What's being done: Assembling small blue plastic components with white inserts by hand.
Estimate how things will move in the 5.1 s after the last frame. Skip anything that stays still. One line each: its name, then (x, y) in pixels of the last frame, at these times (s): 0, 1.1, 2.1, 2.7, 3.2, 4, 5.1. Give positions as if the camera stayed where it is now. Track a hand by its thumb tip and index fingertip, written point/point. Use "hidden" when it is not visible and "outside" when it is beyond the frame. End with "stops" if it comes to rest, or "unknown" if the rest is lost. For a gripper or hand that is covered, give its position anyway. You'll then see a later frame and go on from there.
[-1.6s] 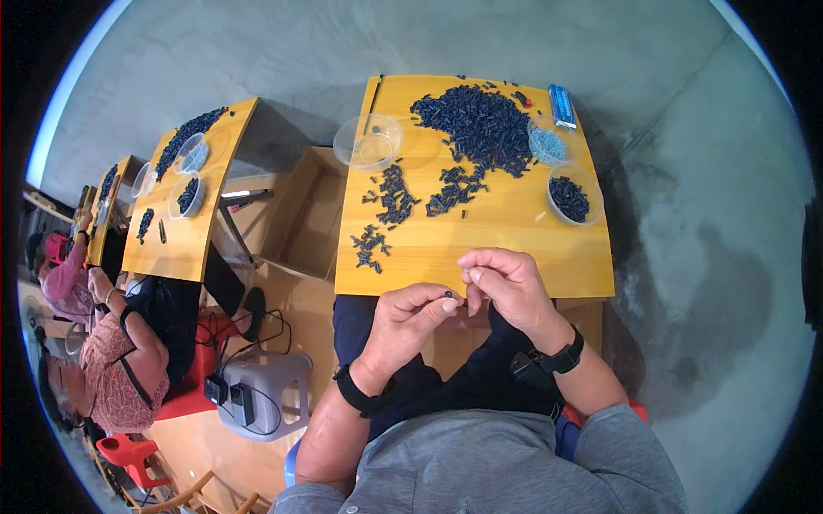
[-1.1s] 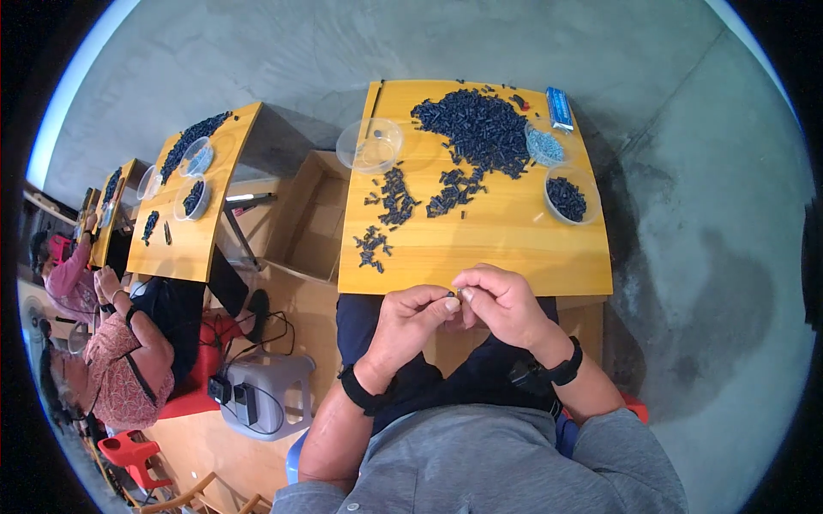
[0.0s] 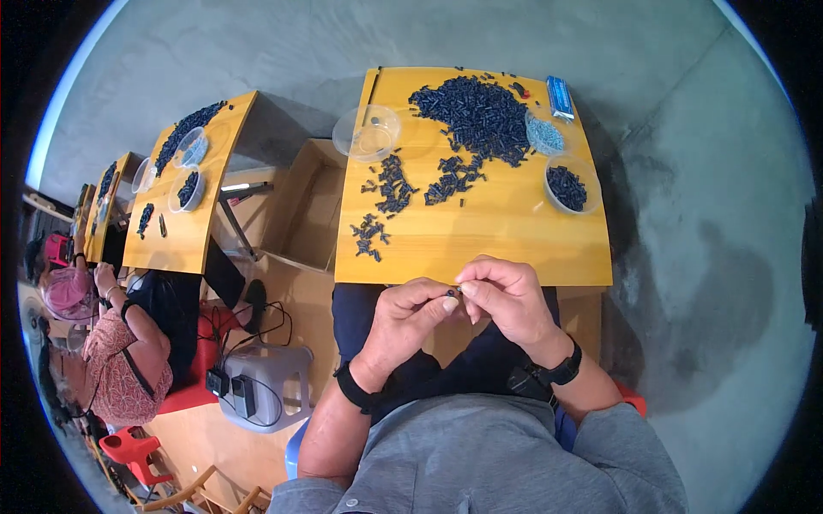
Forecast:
dark blue plastic housing: (451, 293) (453, 305) (452, 308) hidden hidden (434, 298) (433, 294)
left hand: (452, 302)/(459, 298) (454, 313)/(461, 315) (454, 319)/(460, 321) (460, 320)/(467, 328) (445, 315)/(455, 325) (432, 306)/(439, 303) (433, 302)/(443, 296)
right hand: (469, 286)/(460, 286) (464, 301)/(457, 296) (464, 312)/(462, 307) (469, 321)/(464, 313) (453, 326)/(455, 317) (465, 203)/(471, 204) (475, 208)/(472, 208)

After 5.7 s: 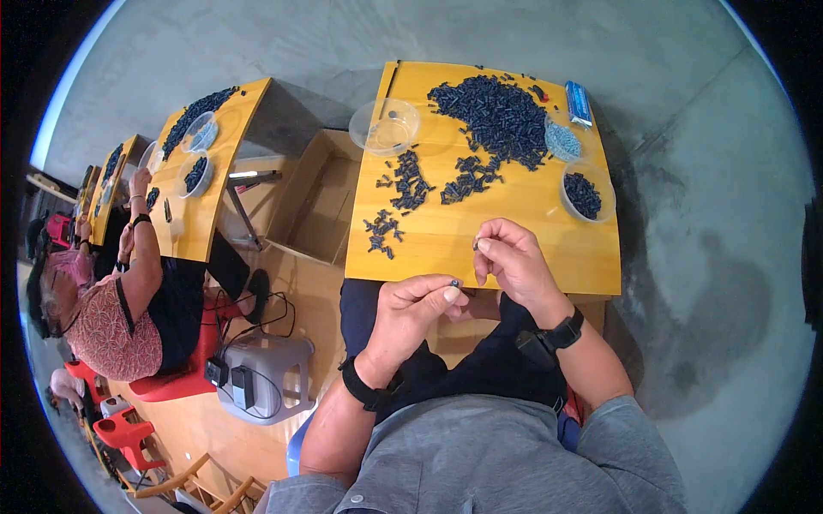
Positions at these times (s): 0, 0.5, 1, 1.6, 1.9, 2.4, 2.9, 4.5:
dark blue plastic housing: (455, 283) (454, 283) (455, 293) (455, 294) (453, 291) (453, 290) (459, 292) (466, 307)
small dark plastic plug: (476, 245) (463, 280) (459, 284) hidden hidden hidden hidden hidden
left hand: (451, 291)/(459, 284) (451, 292)/(461, 288) (454, 301)/(462, 300) (453, 301)/(463, 301) (452, 299)/(461, 295) (453, 298)/(459, 293) (458, 299)/(464, 296) (469, 314)/(474, 312)
right hand: (484, 239)/(482, 241) (472, 277)/(469, 275) (467, 283)/(465, 281) (463, 286)/(464, 286) (463, 282)/(462, 284) (462, 279)/(462, 284) (466, 279)/(466, 286) (475, 296)/(468, 301)

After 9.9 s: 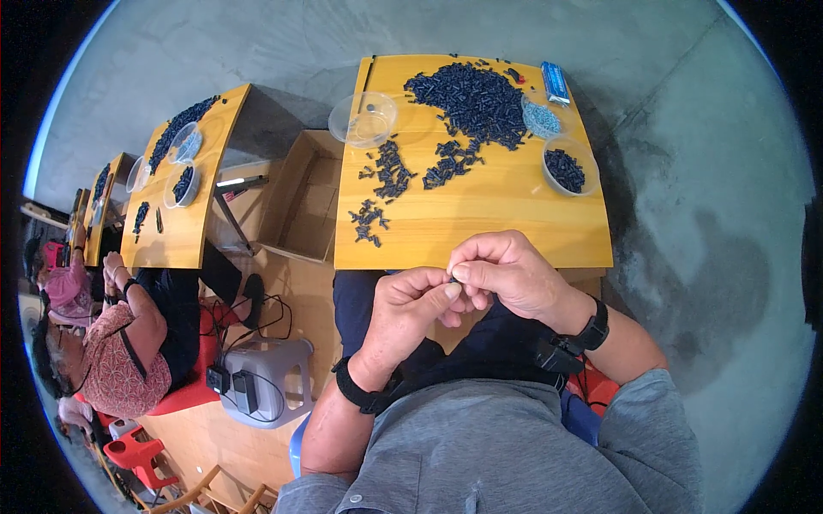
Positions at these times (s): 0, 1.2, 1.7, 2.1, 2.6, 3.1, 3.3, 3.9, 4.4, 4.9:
dark blue plastic housing: (453, 280) (456, 281) hidden hidden hidden hidden (461, 287) (461, 289) (464, 294) hidden
left hand: (454, 287)/(463, 284) (453, 289)/(463, 292) (450, 289)/(460, 286) (456, 290)/(463, 287) (461, 296)/(468, 291) (464, 297)/(470, 290) (461, 297)/(469, 292) (458, 296)/(468, 297) (465, 302)/(475, 300) (456, 298)/(468, 295)
right hand: (461, 271)/(451, 275) (463, 253)/(459, 307) (455, 265)/(454, 283) (454, 278)/(456, 287) (458, 282)/(465, 293) (459, 282)/(465, 293) (466, 267)/(465, 286) (467, 259)/(468, 316) (460, 272)/(482, 321) (447, 280)/(468, 315)

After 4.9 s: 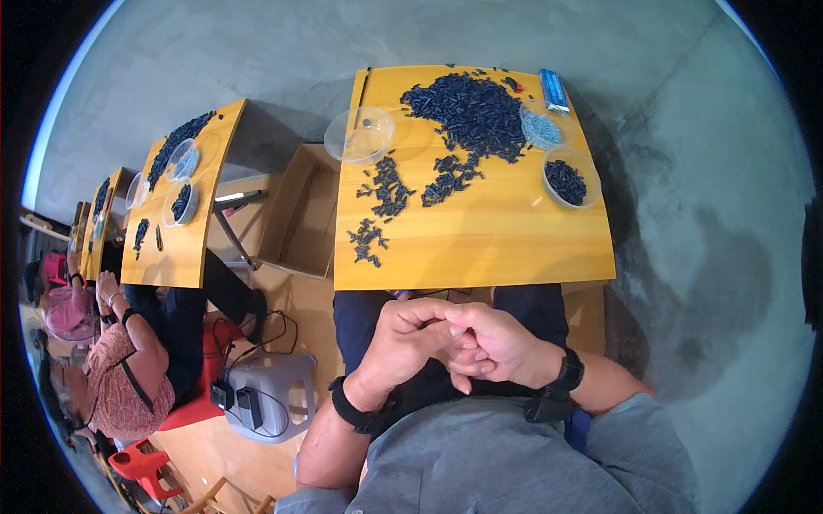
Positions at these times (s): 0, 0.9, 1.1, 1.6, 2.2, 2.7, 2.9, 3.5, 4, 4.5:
left hand: (455, 323)/(468, 319) (436, 276)/(430, 262) (430, 267)/(421, 243) (429, 259)/(416, 234) (431, 258)/(418, 233) (431, 258)/(417, 233) (431, 256)/(418, 232) (430, 256)/(415, 234) (425, 257)/(414, 231) (442, 266)/(442, 263)
right hand: (446, 304)/(468, 339) (551, 183)/(556, 205) (559, 173)/(573, 182) (466, 191)/(460, 186) (432, 199)/(429, 195) (426, 200)/(431, 202) (445, 197)/(449, 199) (436, 217)/(437, 220) (444, 242)/(444, 246) (449, 257)/(449, 260)

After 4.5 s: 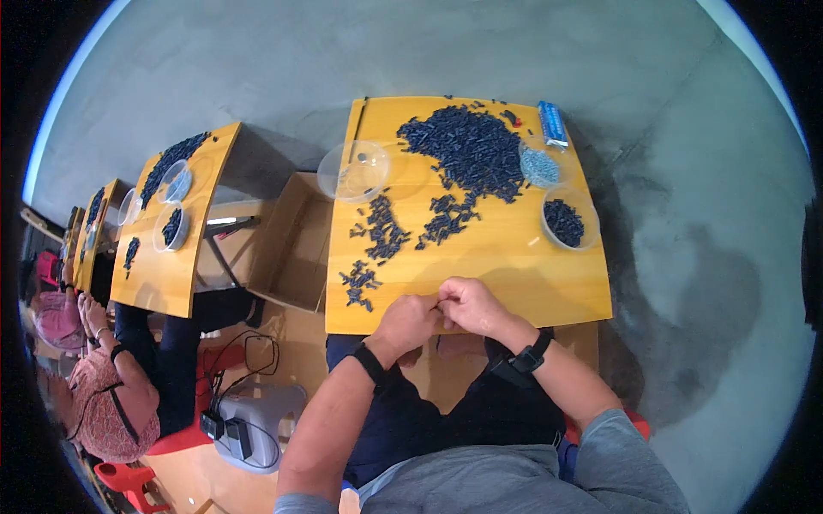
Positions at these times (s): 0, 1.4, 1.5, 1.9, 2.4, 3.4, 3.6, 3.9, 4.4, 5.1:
pinch of light blue inserts: hidden hidden hidden hidden hidden (504, 170) (496, 188) (491, 205) (492, 212) (492, 212)
left hand: (436, 311)/(436, 307) (428, 291)/(422, 293) (427, 292)/(420, 295) (427, 291)/(422, 293) (427, 290)/(422, 292) (426, 289)/(421, 289) stops
right hand: (443, 302)/(443, 304) (537, 172)/(539, 170) (536, 172)/(537, 171) (531, 171)/(532, 167) (534, 170)/(536, 170) (507, 172)/(510, 174) (498, 199)/(498, 200) (493, 214)/(495, 213) (497, 209)/(498, 212) (479, 234)/(479, 236)

